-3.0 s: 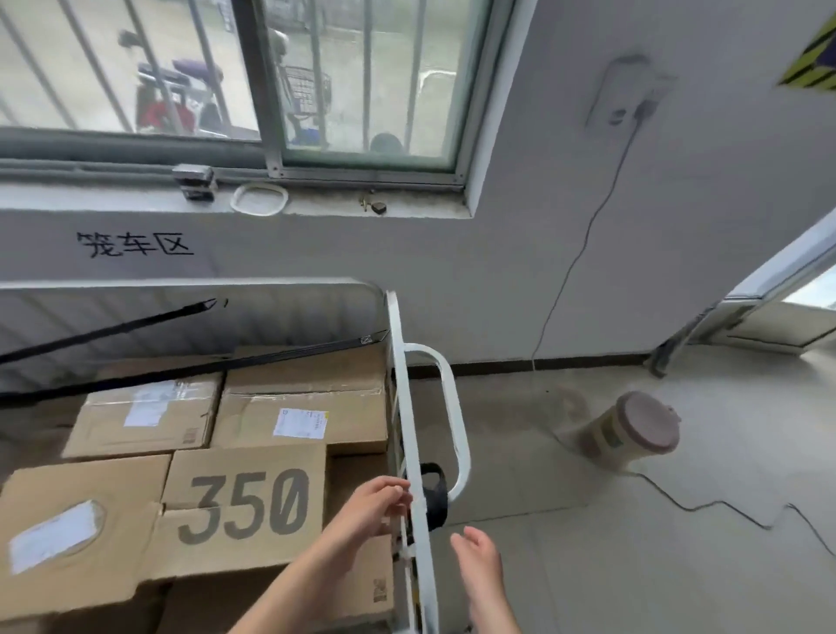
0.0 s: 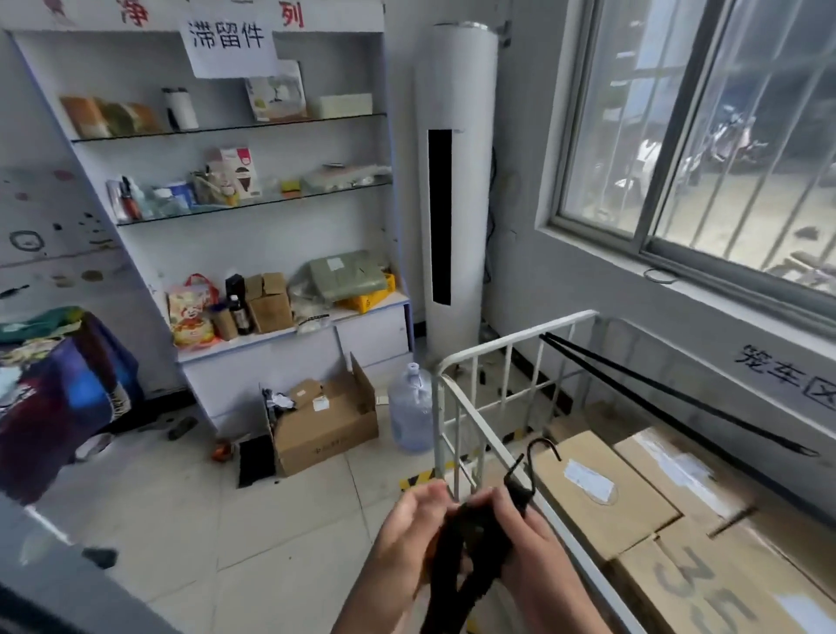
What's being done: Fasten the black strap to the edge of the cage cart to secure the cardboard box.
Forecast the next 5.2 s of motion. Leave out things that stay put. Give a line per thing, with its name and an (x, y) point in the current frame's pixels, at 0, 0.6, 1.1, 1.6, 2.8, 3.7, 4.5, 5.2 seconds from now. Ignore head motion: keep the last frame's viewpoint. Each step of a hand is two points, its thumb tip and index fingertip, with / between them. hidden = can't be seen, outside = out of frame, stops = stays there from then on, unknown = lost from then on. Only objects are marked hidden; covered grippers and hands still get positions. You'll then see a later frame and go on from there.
black elastic strap with metal hooks: (460, 575) (504, 373) (516, 344) (520, 370) (511, 373) (501, 386) (513, 401) (621, 535)
left hand: (452, 491)/(466, 506) (490, 334)/(499, 342) (508, 333)/(518, 337) (516, 342)/(522, 344) (509, 344)/(515, 343) (478, 370)/(482, 369) (510, 367)/(513, 371) (591, 496)/(601, 506)
right hand: (488, 493)/(456, 509) (501, 339)/(493, 357) (547, 318)/(544, 333) (531, 323)/(528, 331) (549, 332)/(543, 336) (545, 338)/(538, 342) (572, 354)/(563, 358) (686, 429)/(672, 434)

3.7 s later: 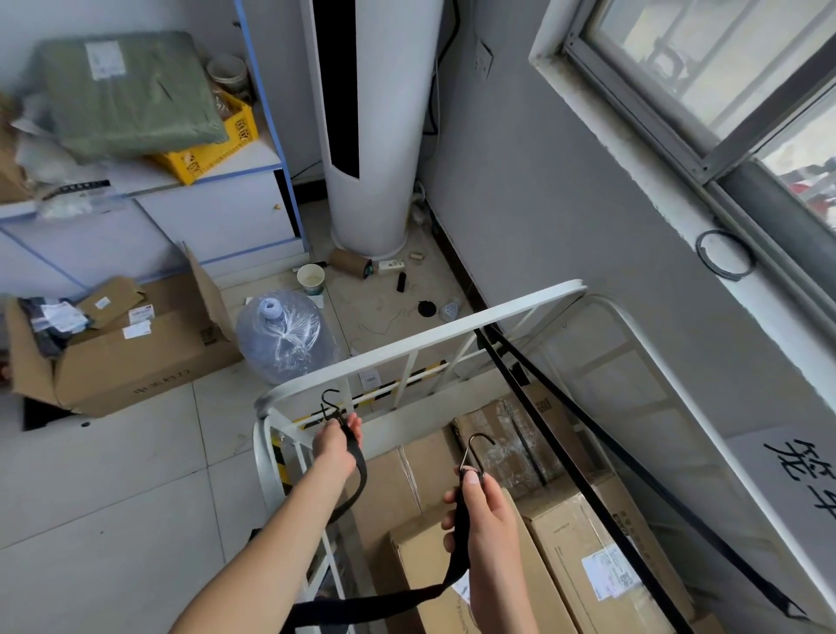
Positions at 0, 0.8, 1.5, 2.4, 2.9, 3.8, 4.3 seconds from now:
black elastic strap with metal hooks: (327, 612) outside outside hidden hidden hidden outside
left hand: (339, 420)/(349, 414) (384, 474)/(391, 476) outside unknown
right hand: (462, 474)/(446, 478) (504, 625)/(479, 619) outside unknown

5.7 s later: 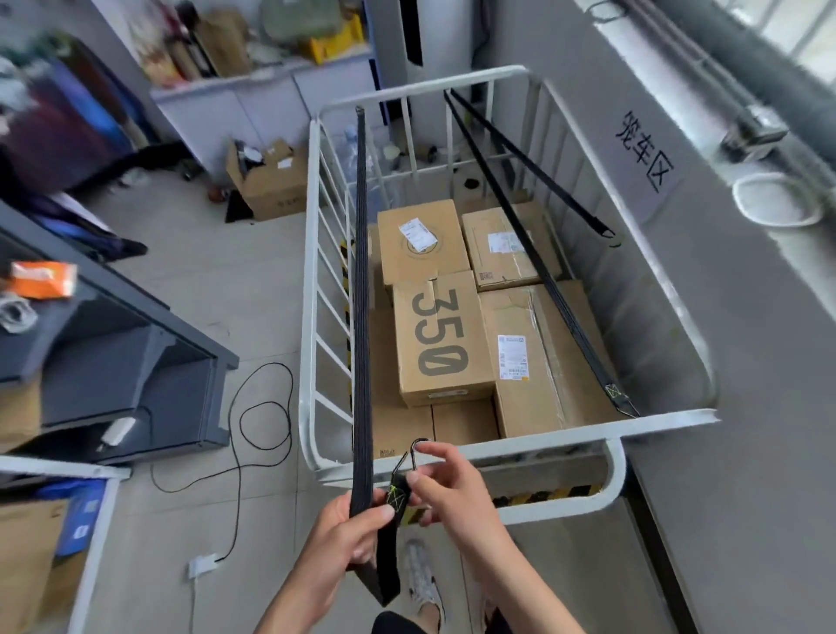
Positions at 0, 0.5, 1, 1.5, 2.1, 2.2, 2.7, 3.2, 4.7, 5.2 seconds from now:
black elastic strap with metal hooks: (363, 444) (394, 413) (357, 433) (364, 469) (365, 473) (364, 470) (366, 461) (368, 454) (393, 453) (391, 463)
left hand: (394, 515)/(392, 506) (424, 461)/(417, 451) (377, 558)/(372, 551) (394, 574)/(393, 565) (397, 561)/(399, 552) (401, 556)/(404, 546) (418, 555)/(418, 541) (428, 543)/(425, 529) (465, 522)/(465, 514) unknown
right hand: (406, 480)/(410, 449) (439, 429)/(453, 381) (487, 436)/(495, 410) (510, 423)/(499, 409) (497, 428)/(483, 420) (493, 425)/(481, 419) (482, 407)/(469, 410) (481, 399)/(472, 405) (480, 412)/(472, 413) (486, 423)/(479, 424)

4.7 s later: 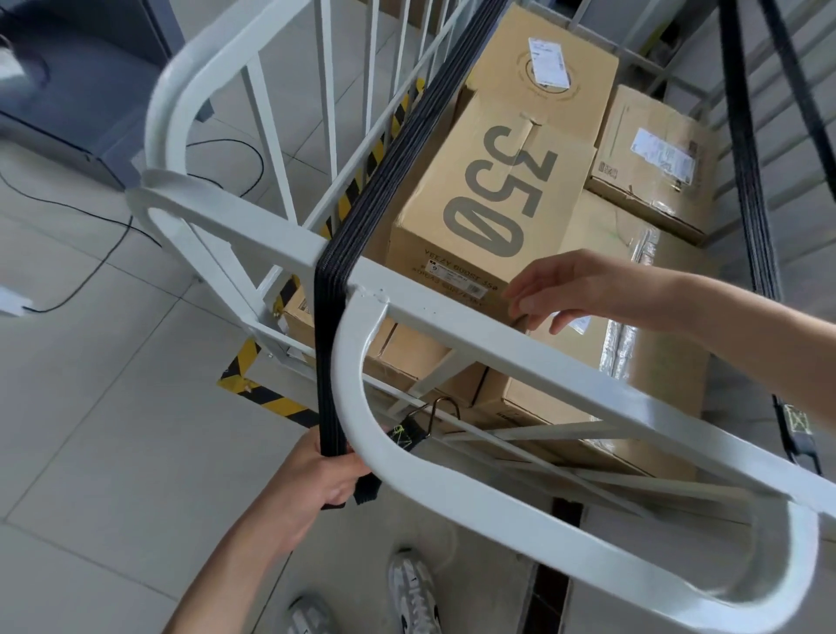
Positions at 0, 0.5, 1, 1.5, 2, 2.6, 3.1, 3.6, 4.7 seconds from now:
black elastic strap with metal hooks: (332, 275) (317, 292) (303, 308) (302, 310) (305, 309) (340, 269) (339, 234) outside outside
right hand: (527, 307)/(508, 302) (526, 330)/(509, 327) (500, 360)/(486, 357) (491, 365)/(476, 366) (510, 314)/(508, 324) outside outside unknown

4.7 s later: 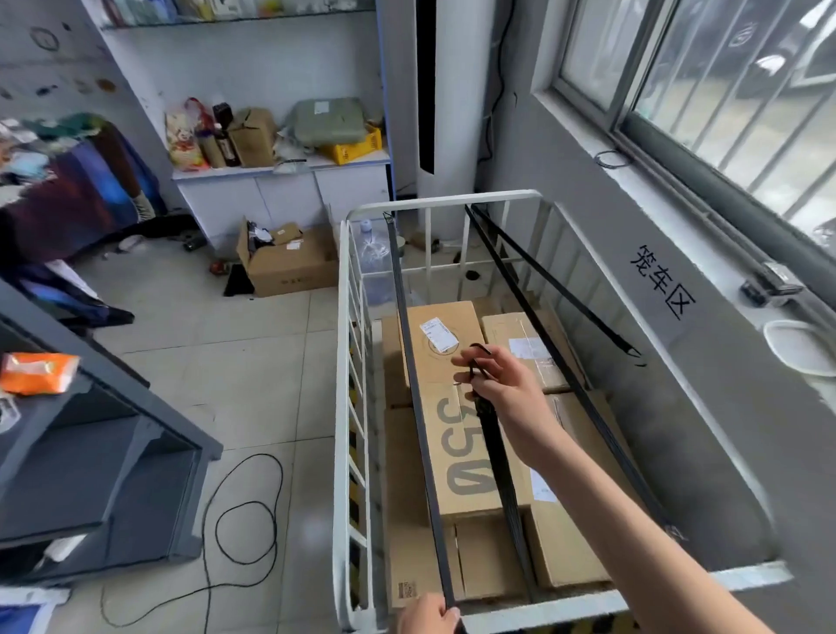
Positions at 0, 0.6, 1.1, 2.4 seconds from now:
black elastic strap with metal hooks: (436, 523) (421, 526) (434, 491) (411, 348)
left hand: (461, 600)/(453, 618) (474, 461)/(478, 456) (429, 431)/(438, 446) (374, 346)/(381, 352)
right hand: (477, 383)/(462, 360) (414, 380)/(405, 362) (414, 406)/(406, 366) (375, 353)/(366, 355)

